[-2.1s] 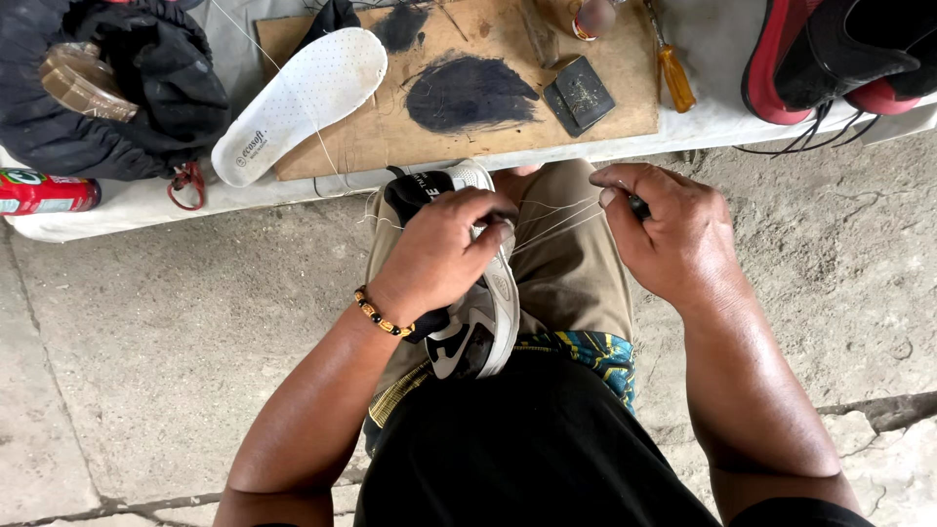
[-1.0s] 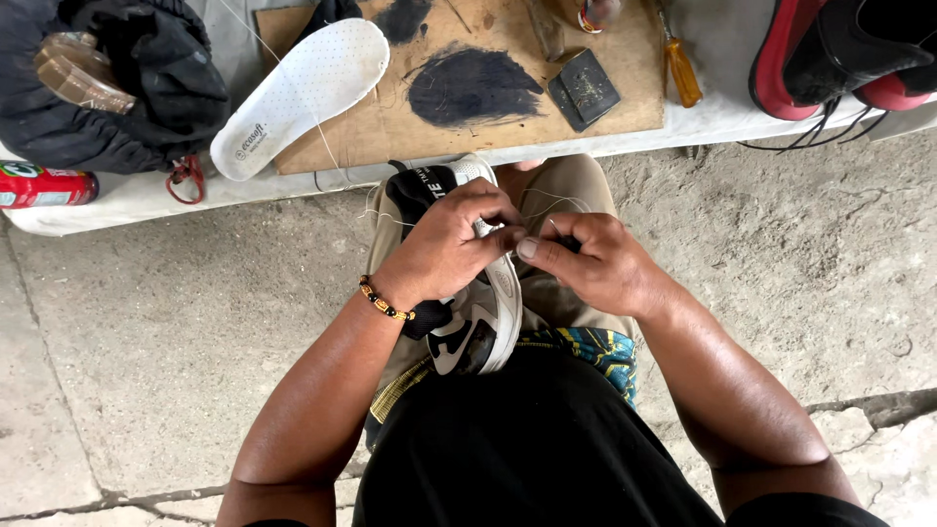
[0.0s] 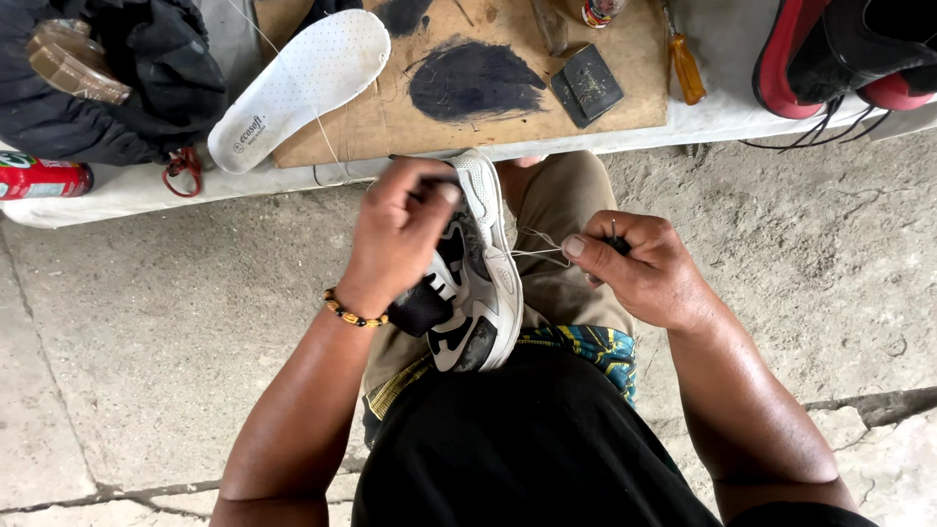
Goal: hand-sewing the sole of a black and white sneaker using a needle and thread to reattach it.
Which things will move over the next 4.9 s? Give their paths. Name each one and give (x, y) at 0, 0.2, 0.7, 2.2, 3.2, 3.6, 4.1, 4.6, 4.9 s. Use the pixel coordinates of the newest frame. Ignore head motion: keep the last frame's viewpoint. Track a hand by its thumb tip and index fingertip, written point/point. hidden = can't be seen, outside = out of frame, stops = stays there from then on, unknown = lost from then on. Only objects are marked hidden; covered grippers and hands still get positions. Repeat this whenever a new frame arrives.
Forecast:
sewing awl with red and black handle: (616, 244) (613, 238) (605, 224) (855, 79) (539, 262) (554, 257) (511, 270) (603, 233) (535, 289)
white sewing thread: (539, 247) (540, 247) (532, 224) (628, 173) (561, 220) (543, 226) (542, 215) (546, 218) (577, 239)
left hand: (446, 190)/(452, 179) (384, 178)/(376, 174) (461, 238)/(441, 244) (463, 240)/(435, 248) (384, 228)/(388, 228) (409, 239)/(417, 237) (392, 232)/(355, 252) (399, 196)/(386, 197) (451, 216)/(429, 217)
right hand: (567, 238)/(583, 266) (564, 233)/(576, 262) (589, 192)/(602, 226) (909, 83)/(902, 88) (529, 268)/(523, 261) (532, 265)/(532, 254) (480, 276)/(516, 271) (555, 235)/(573, 218) (499, 298)/(510, 260)

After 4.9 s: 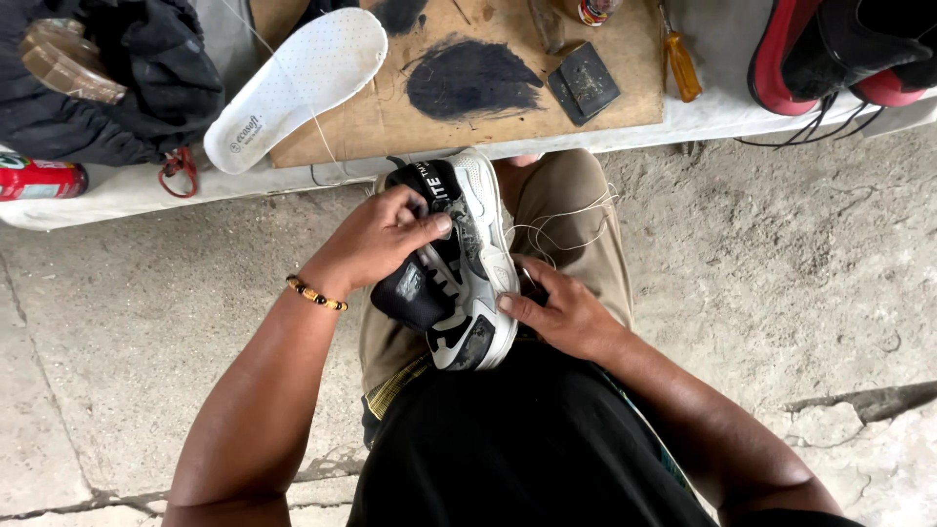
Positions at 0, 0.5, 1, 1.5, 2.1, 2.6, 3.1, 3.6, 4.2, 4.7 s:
black and white sneaker: (458, 261) (464, 259) (499, 254) (520, 256) (527, 252) stops
sewing awl with red and black handle: (533, 287) (540, 295) (577, 296) (594, 302) (603, 291) (595, 286) (594, 285) (592, 285) (572, 277) (555, 270)
left hand: (449, 214)/(427, 215) (453, 256)/(463, 218) (505, 274)/(508, 240) (521, 253)/(528, 241) (513, 243)/(520, 250) (521, 233)/(524, 251) (516, 232)/(522, 250) (517, 234)/(525, 251) (527, 246)/(538, 260) (527, 260)/(530, 277)
right hand: (498, 296)/(508, 258) (492, 314)/(513, 265) (534, 303)/(560, 252) (556, 305)/(579, 264) (593, 294)/(579, 273) (582, 285)/(567, 262) (584, 284)/(568, 263) (587, 282)/(566, 262) (582, 276)/(578, 276) (574, 275)/(571, 273)

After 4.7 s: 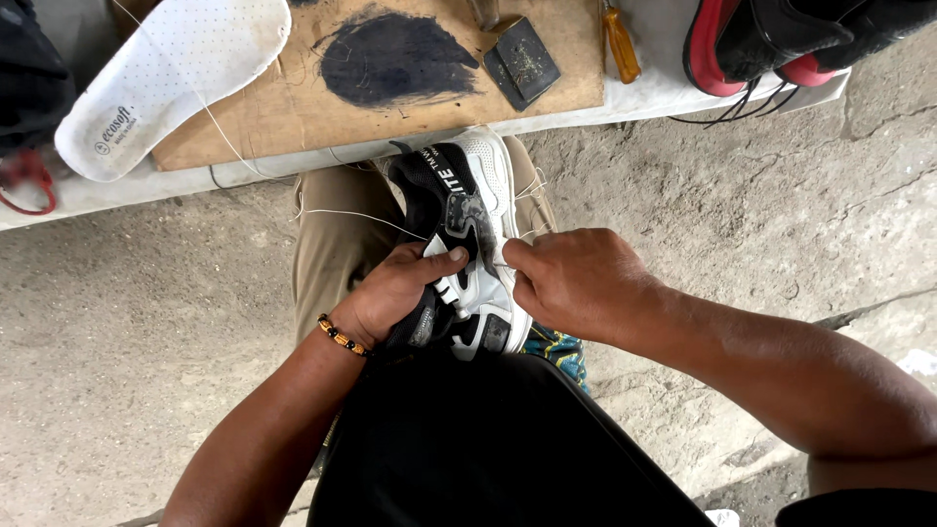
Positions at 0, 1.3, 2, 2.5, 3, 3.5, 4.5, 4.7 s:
black and white sneaker: (470, 243) (472, 244) (464, 250) (455, 248) (391, 261) (393, 272) (398, 269) (401, 271)
sewing awl with red and black handle: (505, 266) (521, 257) (518, 261) (513, 240) (436, 226) (453, 245) (445, 252) (454, 253)
white sewing thread: (530, 190) (405, 242) (360, 132) (308, 102) (296, 110) (327, 241) (308, 116) (306, 117)
left hand: (475, 260)/(479, 276) (398, 249)/(397, 239) (439, 235)/(439, 229) (426, 270)/(437, 229) (362, 266)/(362, 206) (366, 315)/(351, 319) (337, 238)/(343, 231) (359, 266)/(382, 239)
right hand: (525, 271)/(522, 268) (523, 269)/(532, 256) (510, 267)/(523, 254) (499, 248)/(506, 235) (424, 241)/(429, 226) (440, 267)/(434, 247) stops

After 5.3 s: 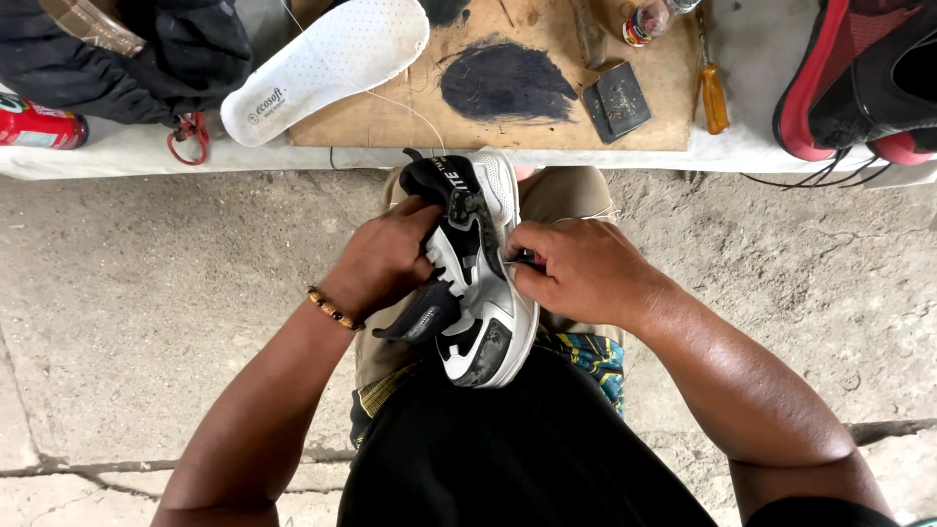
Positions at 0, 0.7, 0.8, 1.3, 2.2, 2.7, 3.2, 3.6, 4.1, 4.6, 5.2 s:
black and white sneaker: (473, 266) (471, 269) (472, 269) (469, 273) (474, 268) (476, 266) (476, 263) (476, 264) (478, 264) (476, 263) (484, 285)
sewing awl with red and black handle: (526, 258) (526, 257) (525, 257) (528, 257) (520, 260) (565, 241) (599, 271) (556, 268) (560, 260) (677, 258) (656, 275)
white sewing thread: (419, 120) (415, 116) (412, 116) (398, 227) (399, 220) (539, 241) (548, 247) (563, 223) (568, 222) (586, 248) (577, 253)
left hand: (418, 252)/(443, 234) (419, 193)/(398, 177) (424, 193)/(397, 178) (367, 210)/(364, 216) (464, 291)/(472, 274) (460, 285)/(466, 266) (442, 266)/(446, 258) (355, 222)/(338, 226) (441, 267)/(458, 229) (437, 269)/(446, 251) (468, 217)/(463, 199)
right hand: (515, 273)/(511, 255) (516, 270)/(511, 251) (518, 270)/(512, 251) (518, 272)/(514, 252) (518, 273)/(525, 260) (517, 265)/(579, 245) (601, 244)/(569, 256) (540, 272)/(526, 258) (541, 267)/(528, 249) (686, 242)/(654, 226) (675, 259)/(639, 244)

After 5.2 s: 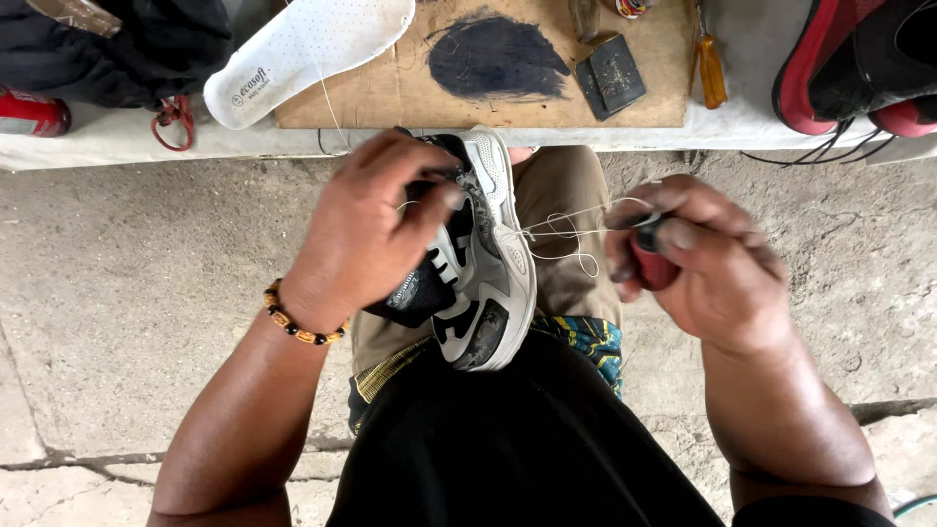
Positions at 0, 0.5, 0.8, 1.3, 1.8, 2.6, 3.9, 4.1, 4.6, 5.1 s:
black and white sneaker: (468, 249) (468, 249) (468, 249) (468, 249) (471, 249) (492, 286) (471, 252) stops
sewing awl with red and black handle: (651, 252) (694, 272) (584, 237) (622, 266) (551, 219) (571, 221) (544, 226) (565, 227) (603, 211) (560, 233)
white sewing thread: (571, 231) (579, 236) (575, 212) (536, 198) (519, 154) (595, 142) (554, 186) (540, 198) (554, 169) (552, 206)
left hand: (460, 197)/(455, 178) (582, 202)/(578, 195) (600, 160)/(606, 148) (474, 49)/(467, 55) (482, 54)/(481, 47) (610, 162)/(612, 139) (444, 249)/(438, 228) (436, 259)/(430, 243) (367, 185)/(371, 191) (399, 221)/(409, 210)
right hand: (671, 235)/(634, 220) (656, 281)/(633, 265) (545, 244)/(541, 235) (584, 285)/(572, 270) (509, 228)/(508, 229) (540, 228)/(541, 224) (523, 234)/(515, 213) (541, 237)/(545, 227) (569, 221)/(570, 185) (534, 253)/(535, 252)

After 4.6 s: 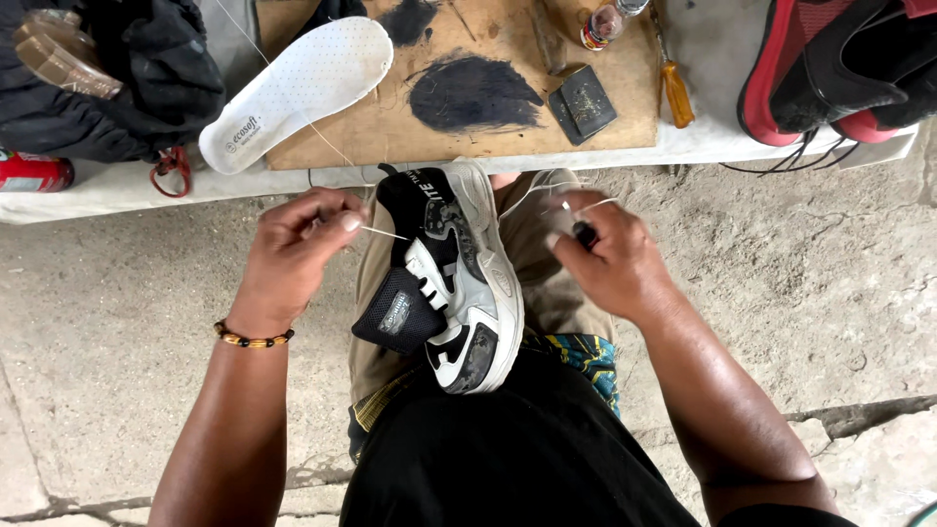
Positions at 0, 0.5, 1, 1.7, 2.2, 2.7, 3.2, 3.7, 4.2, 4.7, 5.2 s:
black and white sneaker: (457, 275) (455, 273) (456, 275) (456, 275) (459, 279) (456, 278) (472, 279) (473, 270) stops
sewing awl with red and black handle: (583, 231) (542, 255) (527, 264) (556, 264) (543, 324) (538, 319) (553, 319) (565, 310) (543, 293) stops
white sewing thread: (534, 193) (536, 229) (520, 242) (518, 240) (525, 248) stops
left hand: (355, 219)/(359, 224) (388, 251)/(397, 240) (410, 261)/(385, 252) (358, 222)/(320, 219) (426, 203)/(434, 223) (463, 275)/(477, 244) (491, 273)/(492, 255) (477, 278)/(482, 270) (471, 281)/(480, 271) stops
right hand: (551, 242)/(549, 208) (518, 275)/(519, 274) (485, 279)/(524, 259) (518, 270)/(525, 261) (499, 343)/(514, 268) (492, 333)/(508, 270) (523, 335)/(536, 277) (555, 312)/(545, 301) (527, 288)/(512, 267) (531, 288)/(512, 270) (535, 284)/(517, 275)

